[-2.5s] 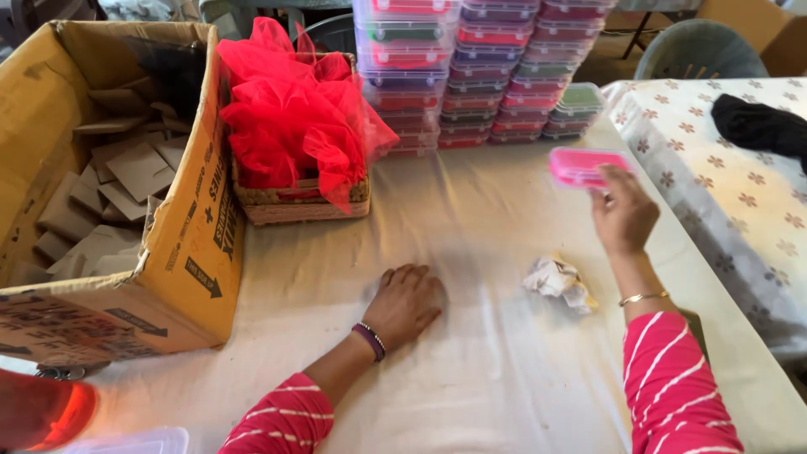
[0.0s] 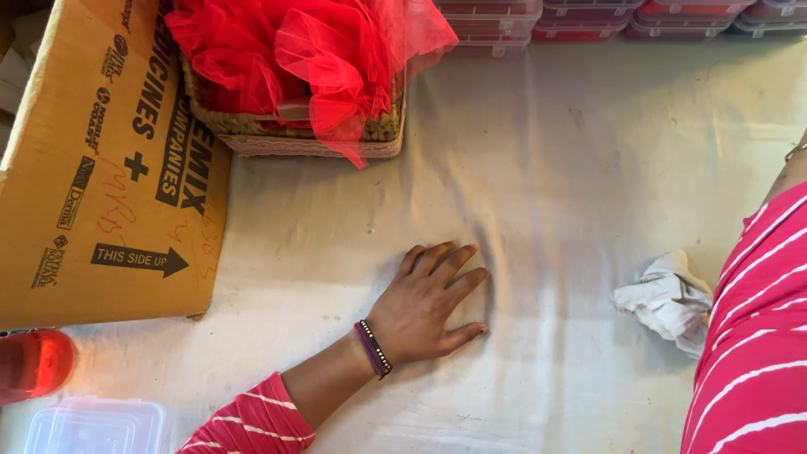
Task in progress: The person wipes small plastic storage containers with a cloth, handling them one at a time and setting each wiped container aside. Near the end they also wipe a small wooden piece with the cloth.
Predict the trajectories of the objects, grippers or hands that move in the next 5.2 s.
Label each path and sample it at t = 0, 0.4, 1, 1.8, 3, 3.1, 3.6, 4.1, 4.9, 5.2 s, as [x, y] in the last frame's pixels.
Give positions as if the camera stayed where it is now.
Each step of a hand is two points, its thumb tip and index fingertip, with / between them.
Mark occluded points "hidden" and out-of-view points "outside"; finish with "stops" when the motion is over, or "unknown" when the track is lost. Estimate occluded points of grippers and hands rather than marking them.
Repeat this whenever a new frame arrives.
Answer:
crumpled white cloth: [666, 300] [666, 300] [666, 300] [666, 300] [666, 300] [666, 300] [666, 300] [666, 300] [666, 300] [635, 301]
small flat brown wooden piece: hidden hidden hidden hidden hidden [43, 60] [325, 229] [440, 235] [340, 249] [420, 234]
small flat brown wooden piece: hidden hidden hidden hidden hidden hidden [327, 288] [432, 268] [320, 257] [279, 253]
left hand: [483, 329]/[481, 271] [480, 331]/[479, 271] [484, 327]/[494, 278] outside [64, 127]/[88, 119] [30, 94]/[43, 74] [271, 214]/[259, 179] [443, 294]/[430, 208] [343, 283]/[321, 225] [391, 244]/[416, 196]

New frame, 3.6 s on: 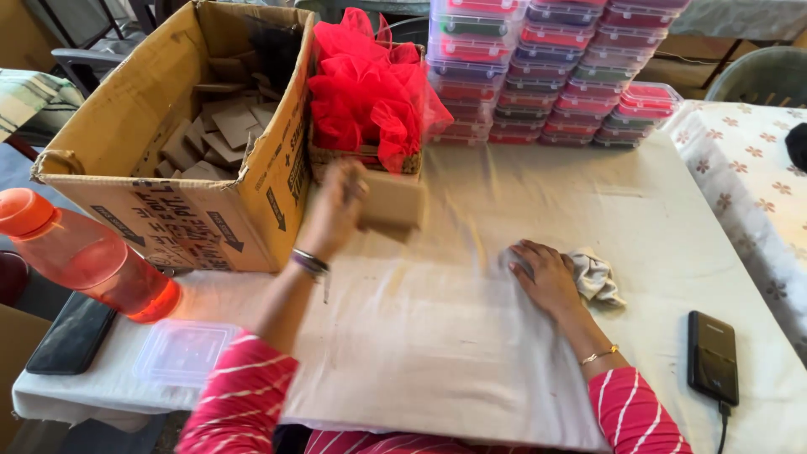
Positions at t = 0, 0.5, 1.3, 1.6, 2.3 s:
crumpled white cloth: [595, 279] [595, 279] [595, 279] [569, 280] [471, 248]
small flat brown wooden piece: [391, 199] [444, 233] [388, 228] [438, 214] [468, 259]
small flat brown wooden piece: [391, 230] [441, 250] [370, 241] [343, 238] [343, 238]
left hand: [366, 187]/[361, 170] [447, 273]/[438, 217] [386, 255]/[380, 211] [424, 213]/[434, 198] [451, 236]/[485, 237]
right hand: [512, 266]/[514, 249] outside/[447, 407] [523, 282]/[535, 252] [573, 279]/[564, 268] [472, 246]/[472, 217]

